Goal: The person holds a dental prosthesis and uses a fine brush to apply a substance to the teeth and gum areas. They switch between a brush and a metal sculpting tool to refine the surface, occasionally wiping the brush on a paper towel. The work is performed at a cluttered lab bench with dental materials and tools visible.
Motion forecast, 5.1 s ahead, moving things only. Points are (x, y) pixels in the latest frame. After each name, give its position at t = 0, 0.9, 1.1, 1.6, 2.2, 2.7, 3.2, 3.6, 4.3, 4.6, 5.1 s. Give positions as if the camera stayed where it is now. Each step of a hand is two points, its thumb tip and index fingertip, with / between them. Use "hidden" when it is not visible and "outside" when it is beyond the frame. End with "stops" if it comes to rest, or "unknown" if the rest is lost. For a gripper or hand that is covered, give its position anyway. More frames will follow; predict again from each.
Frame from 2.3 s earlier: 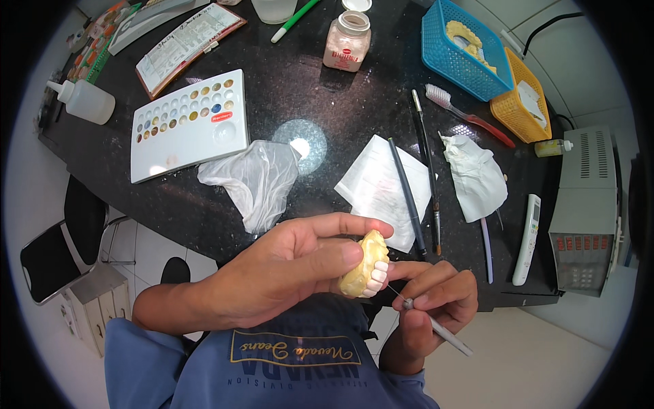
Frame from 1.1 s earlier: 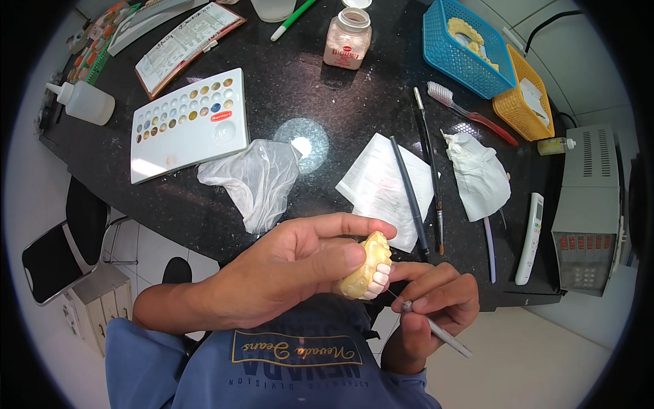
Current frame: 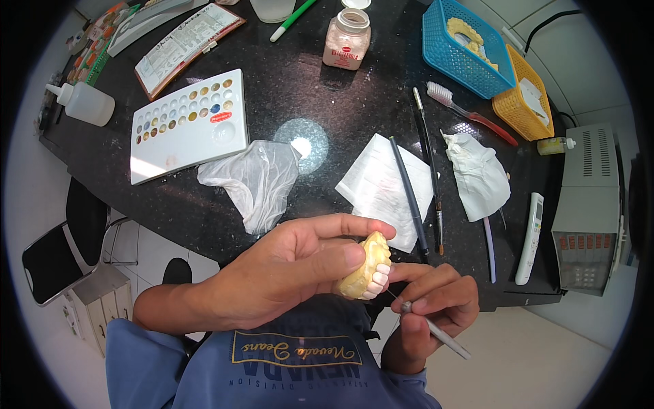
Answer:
yellow dental model with white teeth: hidden (365, 267) (354, 257) (358, 215) (352, 208) stops
metal sculpting tool: (429, 325) (447, 306) (519, 251) (474, 186) stops
black brush with white end: (431, 169) (431, 169) (431, 169) (436, 166) (491, 311) (472, 330) (505, 290) (475, 338) (477, 335) (490, 303) (483, 318)
right hand: (407, 313)/(419, 301) (424, 297)/(441, 283) (468, 261)/(472, 268) (439, 205)/(455, 193) (455, 293)/(480, 278) (427, 300)/(449, 292) (458, 269)/(479, 250) (427, 310)/(450, 295) (429, 307)/(446, 297) (448, 280)/(461, 269) (439, 293)/(454, 284)

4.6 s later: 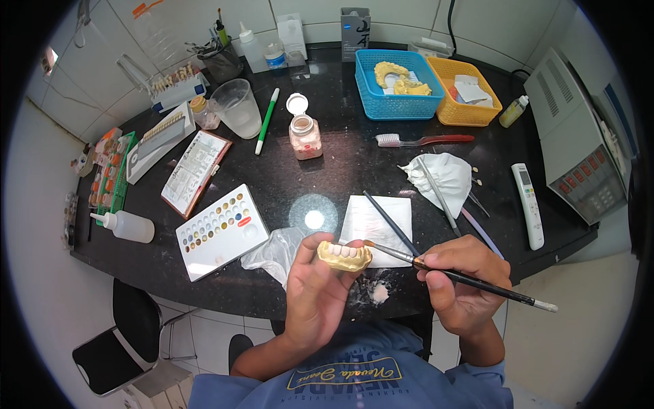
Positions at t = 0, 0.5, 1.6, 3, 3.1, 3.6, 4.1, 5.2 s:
black brush with white end: (461, 278) (457, 291) (452, 307) (435, 305) (439, 308) (433, 299) (426, 317) (404, 352)
left hand: (323, 263)/(329, 234) (327, 266)/(330, 235) (331, 269)/(332, 236) (340, 278)/(329, 242) (340, 277)/(329, 239) (346, 278)/(333, 235) (356, 284)/(334, 247) (335, 263)/(334, 232)
right hand: (423, 275)/(429, 264) (420, 286)/(426, 276) (415, 298)/(423, 287) (412, 312)/(424, 290) (419, 314)/(431, 292) (415, 302)/(427, 281) (412, 320)/(422, 303) (384, 347)/(368, 340)

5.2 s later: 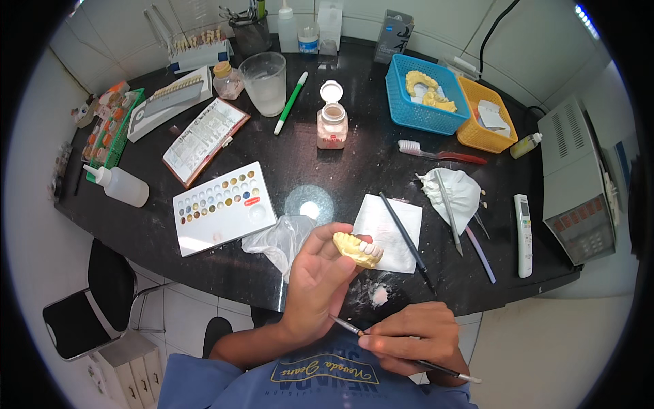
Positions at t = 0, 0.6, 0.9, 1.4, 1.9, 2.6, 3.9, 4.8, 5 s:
yellow dental model with white teeth: (358, 251) (400, 193) (396, 186) (390, 195) (391, 196) (391, 199) (386, 199) stops
black brush with white end: (406, 355) (501, 206) (480, 226) (478, 251) (469, 248) (479, 229) (478, 226) (481, 224) (474, 231)
left hand: (346, 258)/(345, 227) (391, 188)/(398, 176) (390, 176)/(398, 168) (388, 199)/(387, 170) (386, 188)/(392, 169) (385, 203)/(385, 178) (380, 197)/(383, 176) unknown
right hand: (380, 349)/(369, 341) (501, 203)/(476, 192) (449, 199)/(456, 180) (453, 243)/(462, 233) (450, 249)/(455, 238) (467, 235)/(478, 219) (463, 229)/(471, 214) (460, 226)/(468, 215) (459, 229)/(465, 218)

